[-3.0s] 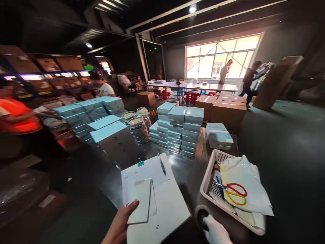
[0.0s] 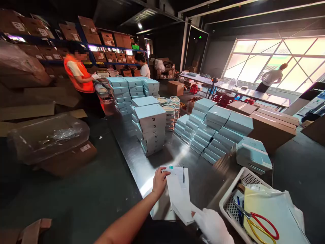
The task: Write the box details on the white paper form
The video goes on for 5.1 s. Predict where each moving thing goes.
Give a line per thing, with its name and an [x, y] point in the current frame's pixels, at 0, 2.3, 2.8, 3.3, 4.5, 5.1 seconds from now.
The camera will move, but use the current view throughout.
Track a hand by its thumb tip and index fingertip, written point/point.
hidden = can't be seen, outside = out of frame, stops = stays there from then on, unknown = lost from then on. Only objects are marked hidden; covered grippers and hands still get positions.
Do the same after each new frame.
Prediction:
white folded label strip: [178, 195] [172, 210] [174, 207] [168, 204] [171, 206] [170, 198]
black marker pen: hidden hidden hidden [222, 222] [190, 218] [175, 200]
left hand: [167, 176]/[170, 174] [175, 211]/[180, 209] [175, 229]/[178, 218] [184, 187]/[179, 186] [165, 196]/[166, 187] [165, 202]/[167, 184]

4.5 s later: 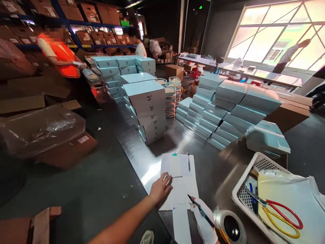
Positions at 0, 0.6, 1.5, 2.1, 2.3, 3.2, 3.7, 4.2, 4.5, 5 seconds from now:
white folded label strip: [178, 197] [176, 185] stops
black marker pen: [201, 211] [181, 190] [180, 191] [181, 190] [181, 190] [181, 190] [183, 189] [184, 190] stops
right hand: [195, 205]/[189, 199] [178, 185]/[176, 189] [177, 185]/[176, 190] [176, 184]/[176, 190] [177, 184]/[176, 189] [177, 185]/[177, 191] [179, 183]/[178, 189] [180, 184]/[178, 190] [180, 184]/[179, 190] [182, 184]/[181, 190]

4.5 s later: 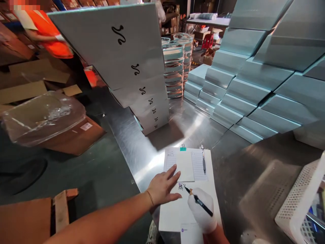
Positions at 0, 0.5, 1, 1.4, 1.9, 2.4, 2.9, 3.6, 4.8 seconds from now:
black marker pen: [200, 202] [202, 202] [203, 202] [203, 202] [207, 202] [208, 201] [200, 211] [195, 208] [196, 210]
left hand: [179, 197]/[179, 173] [179, 197]/[179, 173] [179, 196]/[179, 173] [179, 197]/[179, 173] [179, 197]/[179, 173] [180, 197]/[179, 173] [178, 189]/[179, 173] stops
right hand: [193, 192]/[190, 201] [196, 192]/[193, 201] [198, 193]/[196, 202] [199, 192]/[197, 201] [202, 192]/[198, 199] [202, 192]/[198, 199] [196, 197]/[193, 206] [191, 198]/[188, 207] [193, 200]/[190, 210]

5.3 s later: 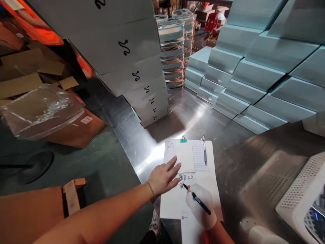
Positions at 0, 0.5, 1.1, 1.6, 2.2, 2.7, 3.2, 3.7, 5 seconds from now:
black marker pen: [198, 201] [198, 202] [202, 200] [202, 200] [204, 198] [210, 198] [217, 203] [200, 213] [199, 231]

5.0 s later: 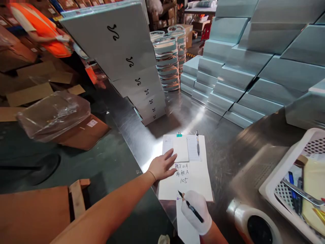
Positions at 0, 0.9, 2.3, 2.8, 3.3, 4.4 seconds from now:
white folded label strip: [182, 176] [182, 176] [182, 176] [182, 176] [183, 168] [181, 153]
black marker pen: [191, 207] [197, 204] [193, 228] [191, 225] [193, 200] [200, 168]
left hand: [174, 170]/[175, 155] [174, 169]/[175, 155] [174, 169]/[175, 154] [174, 169]/[175, 154] [173, 162]/[172, 150] [176, 169]/[176, 154]
right hand: [186, 200]/[186, 207] [192, 196]/[193, 206] [188, 216]/[187, 227] [187, 215]/[186, 225] [187, 189]/[180, 181] [191, 163]/[188, 157]

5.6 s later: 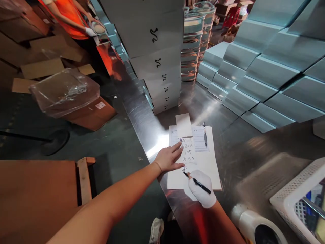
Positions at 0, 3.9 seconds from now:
black marker pen: [198, 183] [208, 182]
right hand: [192, 175]/[189, 180] [200, 173]/[198, 179]

